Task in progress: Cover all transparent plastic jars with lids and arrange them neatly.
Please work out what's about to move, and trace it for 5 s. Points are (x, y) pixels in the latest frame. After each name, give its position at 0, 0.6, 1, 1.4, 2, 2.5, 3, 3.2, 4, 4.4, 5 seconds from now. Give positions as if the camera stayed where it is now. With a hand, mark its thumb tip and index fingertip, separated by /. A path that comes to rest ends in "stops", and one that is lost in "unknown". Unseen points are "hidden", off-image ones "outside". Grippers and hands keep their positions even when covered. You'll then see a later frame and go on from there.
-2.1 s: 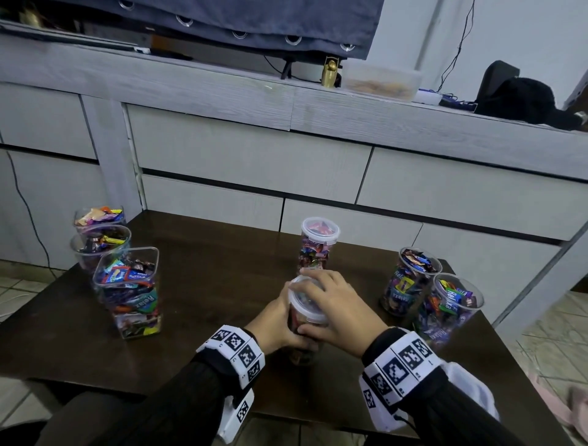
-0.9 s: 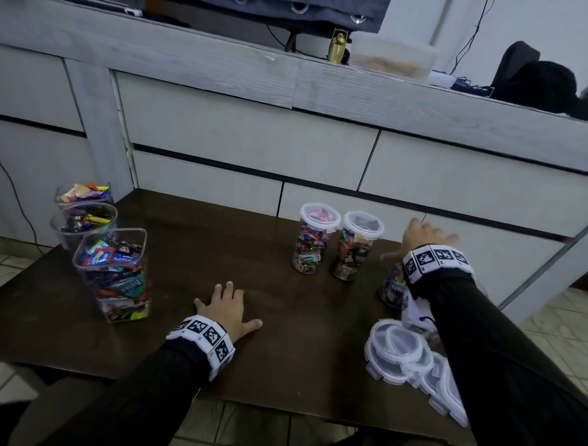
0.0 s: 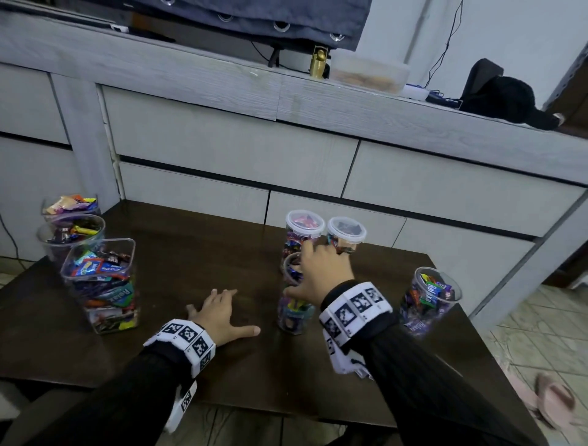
round candy jar with blue wrappers: (296, 299) (274, 312) (275, 312) (273, 312) (270, 318) (270, 317) (275, 312) (275, 312) (274, 314) (282, 316) (282, 316)
round clear lid: hidden hidden (368, 338) (306, 267) (278, 282) (279, 279) (285, 275) (284, 276) (283, 277) (290, 280) (289, 280)
left hand: (258, 329)/(236, 288) (286, 326)/(281, 271) (285, 326)/(281, 271) (283, 324)/(279, 270) (285, 323)/(279, 266) (283, 322)/(279, 265) (275, 313)/(273, 270) (284, 315)/(277, 265) (288, 315)/(281, 265) (274, 312)/(277, 267) (300, 326)/(288, 270)
right hand: (286, 292)/(307, 253) (310, 309)/(325, 261) (366, 359)/(370, 318) (291, 289)/(297, 244) (269, 305)/(266, 258) (271, 305)/(270, 256) (276, 286)/(283, 251) (276, 296)/(272, 259) (275, 302)/(274, 262) (303, 314)/(292, 264) (284, 305)/(296, 263)

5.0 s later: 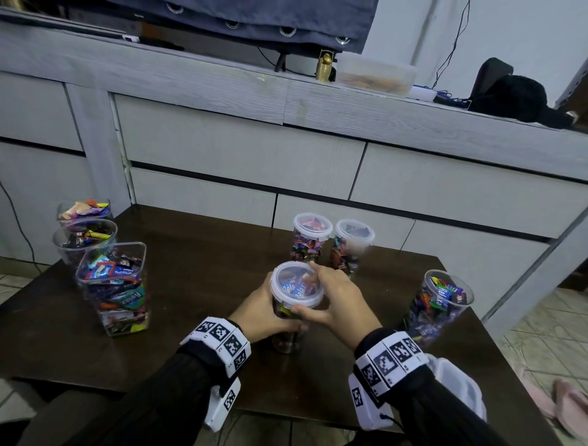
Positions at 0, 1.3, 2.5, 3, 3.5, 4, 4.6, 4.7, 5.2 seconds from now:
round candy jar with blue wrappers: (290, 319) (260, 256) (267, 245) stops
round clear lid: (298, 283) (262, 227) (270, 217) stops
round candy jar with purple wrappers: (435, 306) (435, 306) (416, 303) (307, 301) (283, 315) (282, 310) (280, 310) (279, 313) (278, 317)
round clear lid: hidden hidden (402, 351) (397, 349) (392, 348) (387, 347) (313, 271) (291, 277) (281, 279)
left hand: (309, 330)/(296, 273) (251, 328)/(236, 294) (251, 328)/(234, 294) (259, 328)/(246, 291) (292, 337)/(289, 277) (289, 328)/(286, 273) stops
right hand: (292, 308)/(304, 266) (269, 249)/(262, 223) (407, 293)/(438, 273) (300, 302)/(311, 256) (294, 303)/(304, 260) (377, 356)/(392, 320) (296, 293)/(300, 248) (278, 302)/(278, 252) (271, 300)/(267, 256)

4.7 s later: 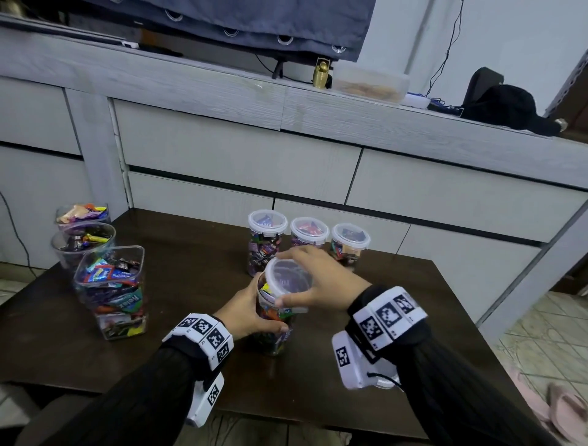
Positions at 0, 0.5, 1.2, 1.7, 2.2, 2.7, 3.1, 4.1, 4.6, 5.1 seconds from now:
round candy jar with purple wrappers: (276, 315) (275, 320) (276, 322) (284, 318) (290, 324) (286, 320) (316, 316) (377, 277) stops
round clear lid: (288, 280) (278, 282) (283, 287) (292, 282) (295, 291) (293, 284) (324, 285) (389, 251) stops
square candy jar with blue wrappers: (116, 293) (116, 293) (116, 293) (116, 293) (116, 293) (116, 293) (116, 293) (116, 293) (93, 275) (159, 268)
left hand: (287, 330)/(281, 273) (288, 327)/(281, 276) (285, 330)/(282, 278) (271, 318)/(270, 280) (290, 334)/(281, 283) (298, 326)/(283, 273) (281, 355)/(282, 300) (241, 269)/(234, 245) (151, 283)/(158, 248) (192, 283)/(219, 259)
right hand: (275, 305)/(276, 255) (268, 303)/(264, 259) (283, 318)/(270, 273) (301, 320)/(291, 266) (312, 323)/(302, 280) (298, 310)/(303, 286) (321, 320)/(314, 276) (380, 292)/(402, 273) (359, 370)/(375, 332) (358, 377)/(373, 328)

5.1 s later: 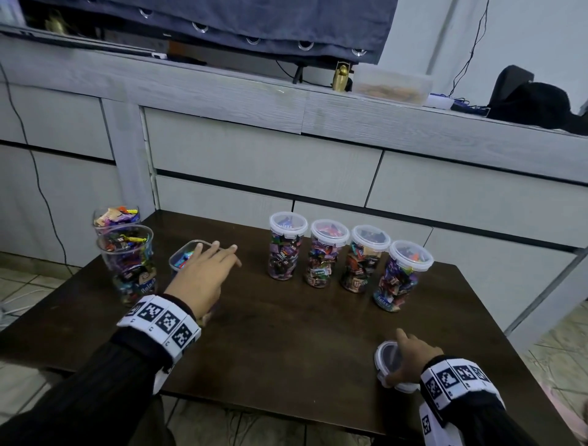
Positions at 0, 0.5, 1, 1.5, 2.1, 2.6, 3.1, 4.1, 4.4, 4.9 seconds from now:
square candy jar with blue wrappers: (187, 267) (211, 287) (279, 303) (317, 319) (321, 328) (315, 336) (316, 334) (309, 329) stops
square clear lid: hidden hidden hidden (449, 388) (353, 281) (314, 298) (316, 300) (315, 294) stops
left hand: (216, 282)/(242, 259) (227, 274)/(189, 236) (284, 305)/(268, 251) (319, 325)/(315, 275) (323, 332)/(320, 281) (322, 331)/(314, 272) (325, 341)/(319, 271) (320, 345)/(307, 282) (307, 338)/(310, 282) (316, 336)/(300, 275)
right hand: (380, 381)/(395, 333) (378, 378)/(394, 332) (384, 366)/(398, 324) (446, 413)/(450, 360) (335, 307)/(336, 253) (296, 323)/(304, 267) (313, 294)/(312, 275) (318, 320)/(324, 282) (333, 328)/(322, 283) (325, 315)/(324, 289)

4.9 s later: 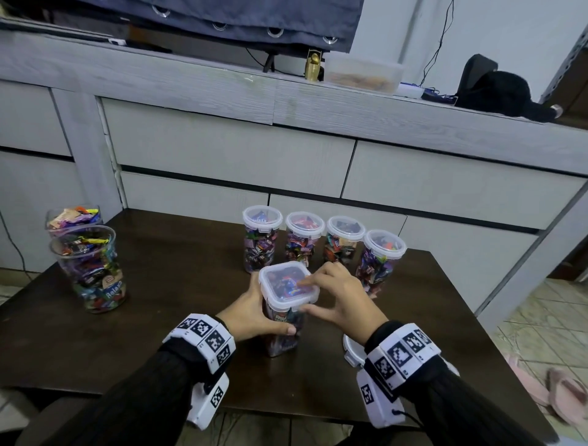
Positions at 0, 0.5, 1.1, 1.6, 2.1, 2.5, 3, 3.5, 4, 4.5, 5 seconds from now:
square candy jar with blue wrappers: (285, 320) (281, 314) (278, 318) (305, 296) (312, 277) (320, 271) stops
square clear lid: (288, 284) (286, 281) (287, 287) (317, 265) (326, 248) stops
round candy jar with dark and yellow wrappers: (92, 269) (92, 269) (92, 269) (92, 269) (92, 269) (89, 259) (157, 279) (261, 311) (296, 332) (293, 335) (288, 329)
round clear lid: (354, 350) (354, 350) (354, 350) (354, 350) (360, 347) (364, 346) (362, 344) (361, 326) (303, 295) (295, 300) (294, 293)
left hand: (293, 330)/(275, 269) (280, 324)/(277, 270) (287, 335)/(284, 283) (255, 342)/(252, 299) (224, 278)/(211, 248) (125, 250)/(47, 241) (171, 277)/(139, 244) (271, 321)/(263, 272) (310, 337)/(296, 284) (310, 337)/(295, 285) (280, 322)/(283, 279)
right hand: (299, 309)/(298, 282) (316, 305)/(309, 281) (310, 303)/(297, 279) (314, 300)/(311, 257) (319, 272)/(337, 235) (351, 333)/(369, 313) (351, 361)/(367, 322) (350, 347)/(361, 307) (298, 322)/(297, 267) (296, 316)/(286, 281) (320, 292)/(306, 287)

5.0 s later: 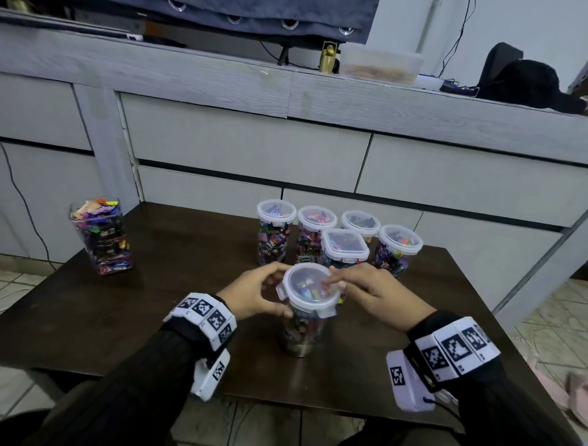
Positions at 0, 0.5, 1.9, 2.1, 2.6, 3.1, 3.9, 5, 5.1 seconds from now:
square candy jar with blue wrappers: (340, 264) (340, 264) (340, 264) (340, 264) (340, 264) (340, 264) (317, 266) (347, 272) (347, 272)
round candy jar with dark and yellow wrappers: (302, 322) (300, 316) (298, 315) (296, 316) (293, 313) (279, 271) (284, 266) stops
round clear lid: (311, 286) (308, 281) (305, 281) (305, 282) (300, 278) (285, 241) stops
square candy jar with peach and pink wrappers: (103, 236) (103, 236) (103, 236) (103, 236) (103, 236) (96, 211) (140, 249) (303, 321) (303, 321)
square clear lid: hidden (453, 365) (453, 365) (453, 365) (453, 365) (453, 365) (453, 365) (389, 302) (353, 291)
left hand: (294, 315)/(297, 273) (314, 330)/(306, 277) (294, 316)/(292, 269) (314, 328)/(296, 269) (290, 333)/(290, 269) (153, 223)/(99, 204) (150, 250)/(123, 221) (316, 335)/(295, 280) (318, 335)/(295, 280)
right hand: (336, 286)/(321, 280) (305, 313)/(318, 286) (327, 309)/(314, 284) (317, 313)/(319, 289) (306, 316)/(287, 279) (286, 270)/(278, 237) (302, 267)/(307, 236) (374, 324)/(374, 274) (341, 314)/(336, 259)

